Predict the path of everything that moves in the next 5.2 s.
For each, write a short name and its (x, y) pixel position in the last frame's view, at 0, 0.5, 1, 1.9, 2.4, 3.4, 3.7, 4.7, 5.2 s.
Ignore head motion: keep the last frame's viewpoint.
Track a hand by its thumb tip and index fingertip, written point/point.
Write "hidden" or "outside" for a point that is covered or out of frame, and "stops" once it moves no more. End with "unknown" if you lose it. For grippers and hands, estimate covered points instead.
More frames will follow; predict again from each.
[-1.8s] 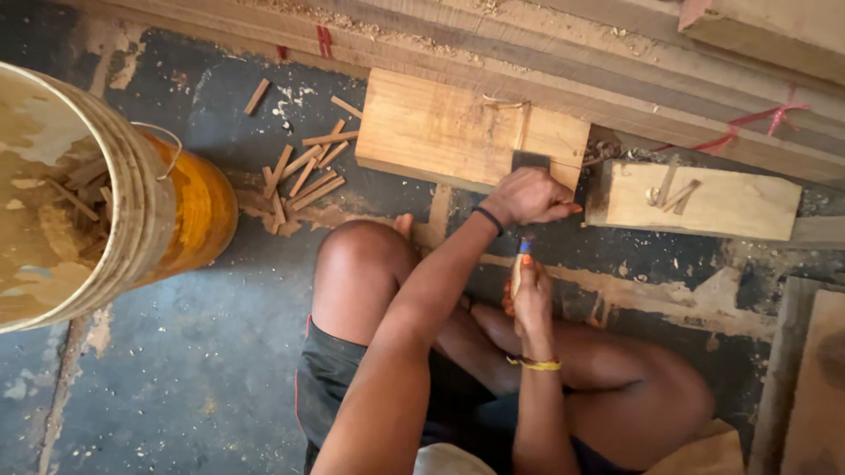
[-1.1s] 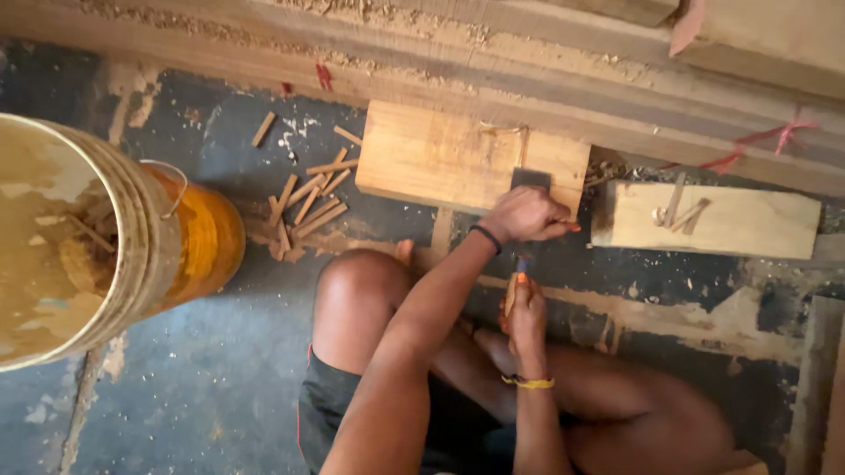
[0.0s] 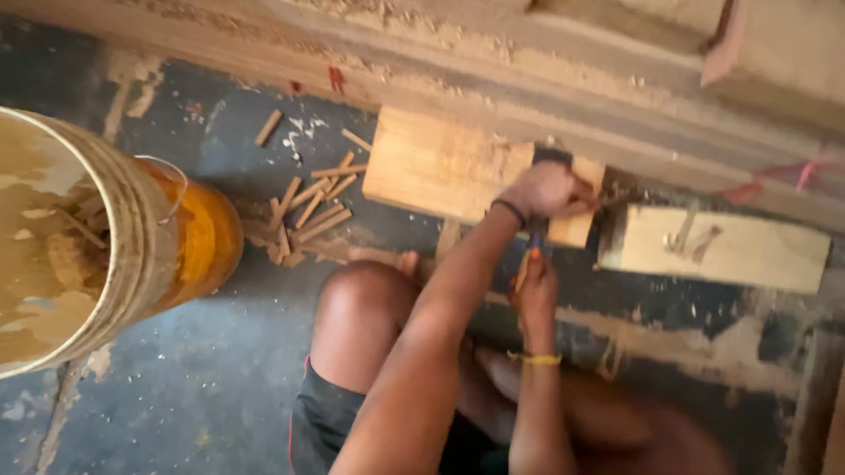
metal scraper with wooden handle: (541, 215) (534, 204) (562, 238) (562, 248) (544, 257) (540, 255) (540, 255) (542, 231) (548, 202)
left hand: (596, 207)/(581, 202) (592, 201)/(571, 197) (529, 199)/(535, 165) (530, 186)/(525, 155) (593, 264)/(597, 226) (592, 264)/(566, 250) (588, 257)/(565, 242) (588, 239)/(569, 221) (603, 198)/(579, 186)
right hand: (540, 246)/(523, 257) (534, 236)/(516, 247) (565, 274)/(542, 277) (565, 281)/(548, 287) (549, 294)/(535, 300) (548, 292)/(532, 301) (540, 288)/(525, 300) (538, 267)/(524, 275) (544, 235)/(529, 249)

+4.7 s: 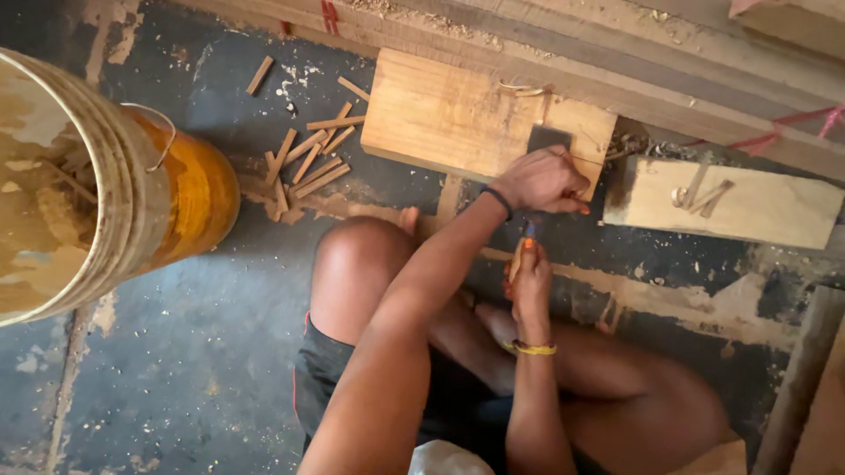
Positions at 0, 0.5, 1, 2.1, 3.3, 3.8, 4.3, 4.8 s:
metal scraper with wooden handle: (537, 205) (544, 176) (561, 211) (540, 220) (537, 208) (540, 174) (558, 189) (546, 214)
left hand: (583, 212)/(564, 194) (599, 170)/(576, 158) (614, 231)/(602, 217) (586, 219)/(569, 210) (580, 204)/(577, 199) (585, 163)/(580, 158) (611, 194)/(599, 184) (597, 213)/(590, 205)
right hand: (532, 241)/(518, 249) (539, 208)/(523, 223) (562, 250)/(544, 260) (544, 258)/(527, 271) (533, 246)/(518, 252) (536, 213)/(520, 223) (552, 226)/(536, 235) (548, 250)/(532, 259)

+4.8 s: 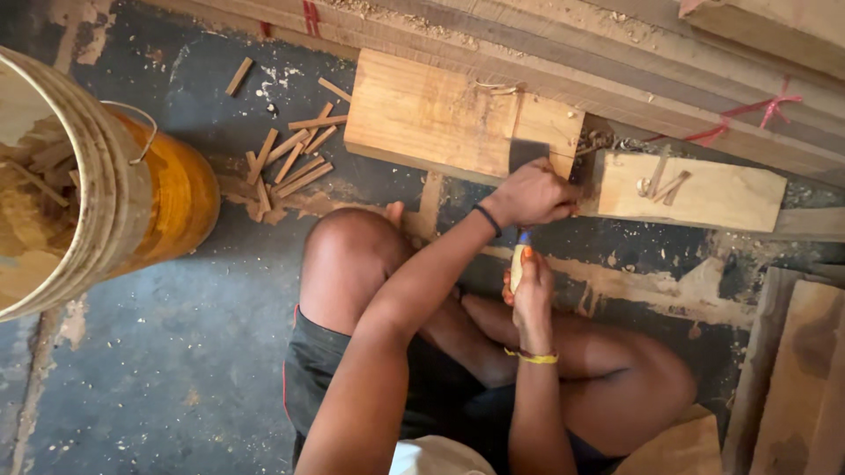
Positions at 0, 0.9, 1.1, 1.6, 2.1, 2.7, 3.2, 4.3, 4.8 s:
metal scraper with wooden handle: (527, 214) (523, 212) (520, 209) (520, 195) (529, 177) (525, 174) (539, 200) (531, 218) (531, 214)
thin wooden stick: (514, 113) (514, 113) (514, 113) (514, 113) hidden hidden (516, 131) (514, 122) (519, 113)
left hand: (574, 211)/(567, 204) (572, 198)/(553, 193) (569, 196)/(552, 193) (572, 187)/(553, 182) (575, 165)/(564, 162) (576, 172)/(571, 165) (516, 152)/(511, 118) (510, 149)/(502, 130) (566, 214)/(577, 171)
right hand: (531, 248)/(516, 258) (521, 245)/(507, 262) (519, 243)/(504, 255) (519, 231)/(504, 242) (523, 212)/(508, 227) (524, 208)/(508, 221) (539, 228)/(519, 235) (527, 249)/(514, 256) (532, 250)/(517, 257)

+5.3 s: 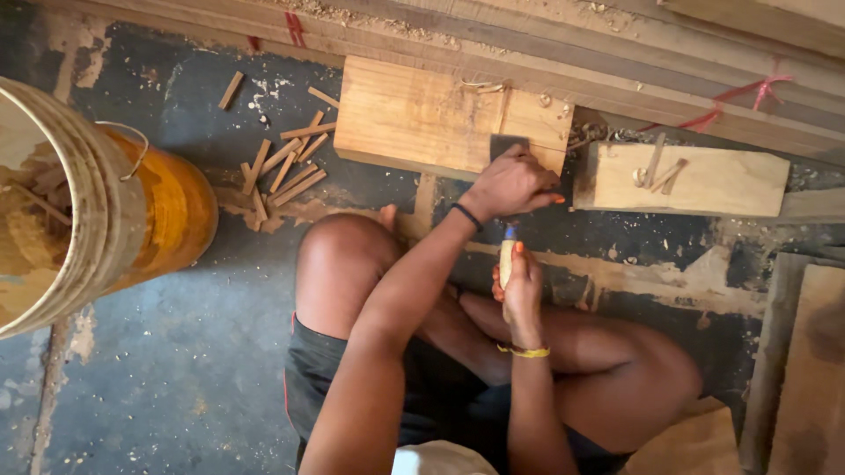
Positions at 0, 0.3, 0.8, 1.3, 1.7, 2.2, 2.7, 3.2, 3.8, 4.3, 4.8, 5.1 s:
metal scraper with wooden handle: (510, 208) (510, 209) (507, 197) (513, 173) (520, 158) (520, 153) (563, 200) (533, 215) (505, 202) (493, 186) (550, 225) (560, 226)
thin wooden stick: (502, 111) (502, 111) (502, 111) (502, 111) (502, 112) (501, 113) (501, 115) (533, 95) (687, 157) (673, 321) stops
left hand: (559, 201)/(550, 188) (555, 192)/(542, 186) (549, 184)/(541, 178) (553, 152)/(551, 150) (565, 137)/(560, 130) (543, 164)/(547, 141) (505, 141)/(485, 115) (491, 105)/(484, 97) (595, 158)/(589, 149) (679, 164)/(668, 138) outside outside
right hand: (521, 244)/(504, 257) (518, 244)/(502, 256) (509, 234)/(493, 247) (514, 212)/(499, 225) (520, 192)/(504, 209) (531, 186)/(510, 199) (562, 235)/(544, 242) (534, 246)/(520, 252) (504, 236)/(493, 242) (487, 244)/(486, 240) (537, 246)/(523, 251) (554, 250)/(541, 256)

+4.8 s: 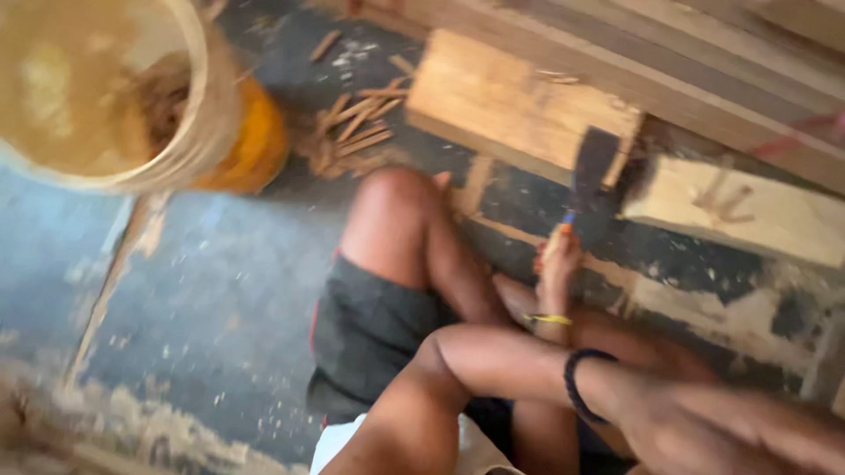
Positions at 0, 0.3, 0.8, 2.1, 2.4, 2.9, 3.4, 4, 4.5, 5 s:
metal scraper with wooden handle: (578, 201) (588, 200) (563, 171) (782, 270) (651, 227) (596, 197) (581, 191) (550, 107) (592, 167) (620, 195)
thin wooden stick: (357, 121) (357, 121) (357, 121) (357, 121) (357, 121) (357, 121) (331, 137) (281, 234) (279, 240) (441, 149)
left hand: (801, 401)/outside (763, 445)/(820, 460) (684, 421)/(729, 427) (371, 217)/(380, 218) (360, 184)/(358, 179) (338, 141)/(330, 140) (326, 156)/(319, 147) (288, 241)/(280, 237) (287, 245)/(278, 241) (431, 174)/(428, 164)
right hand: (564, 222)/(551, 228) (582, 225)/(569, 233) (565, 196)/(554, 207) (671, 295)/(675, 294) (594, 254)/(600, 254) (558, 229)/(566, 230) (549, 214)/(554, 222) (542, 147)/(560, 128) (575, 206)/(597, 198) (593, 239)/(615, 228)

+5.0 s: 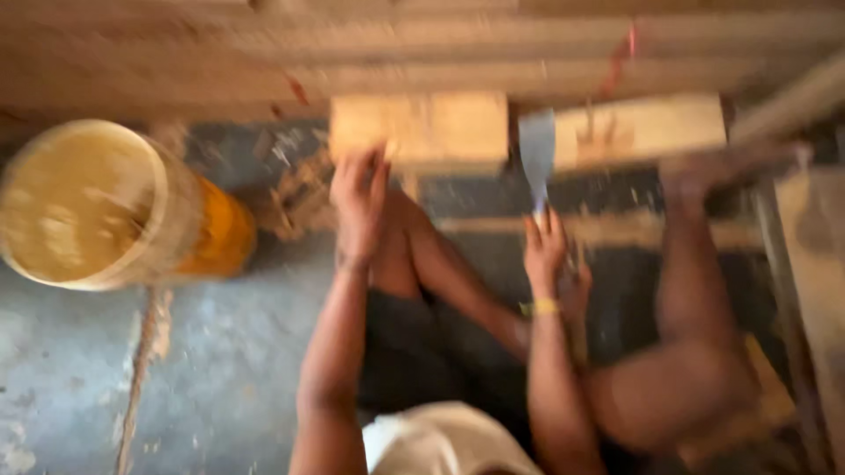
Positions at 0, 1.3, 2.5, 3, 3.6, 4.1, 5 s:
metal scraper with wooden handle: (539, 189) (513, 209) (526, 214) (524, 218) (525, 220) (526, 221) (519, 208)
thin wooden stick: (388, 150) (454, 136) (477, 150) (477, 145) (489, 145) (468, 137) (471, 134)
left hand: (383, 169)/(380, 161) (455, 147)/(455, 125) (459, 144)/(469, 138) (473, 146)/(460, 129) (499, 145)/(475, 119) (471, 154)/(471, 138) (485, 153)/(470, 108)
right hand: (528, 226)/(543, 216) (512, 233)/(514, 227) (527, 238)/(530, 234) (524, 244)/(526, 239) (525, 244)/(525, 242) (524, 246)/(525, 243) (515, 234)/(528, 222)

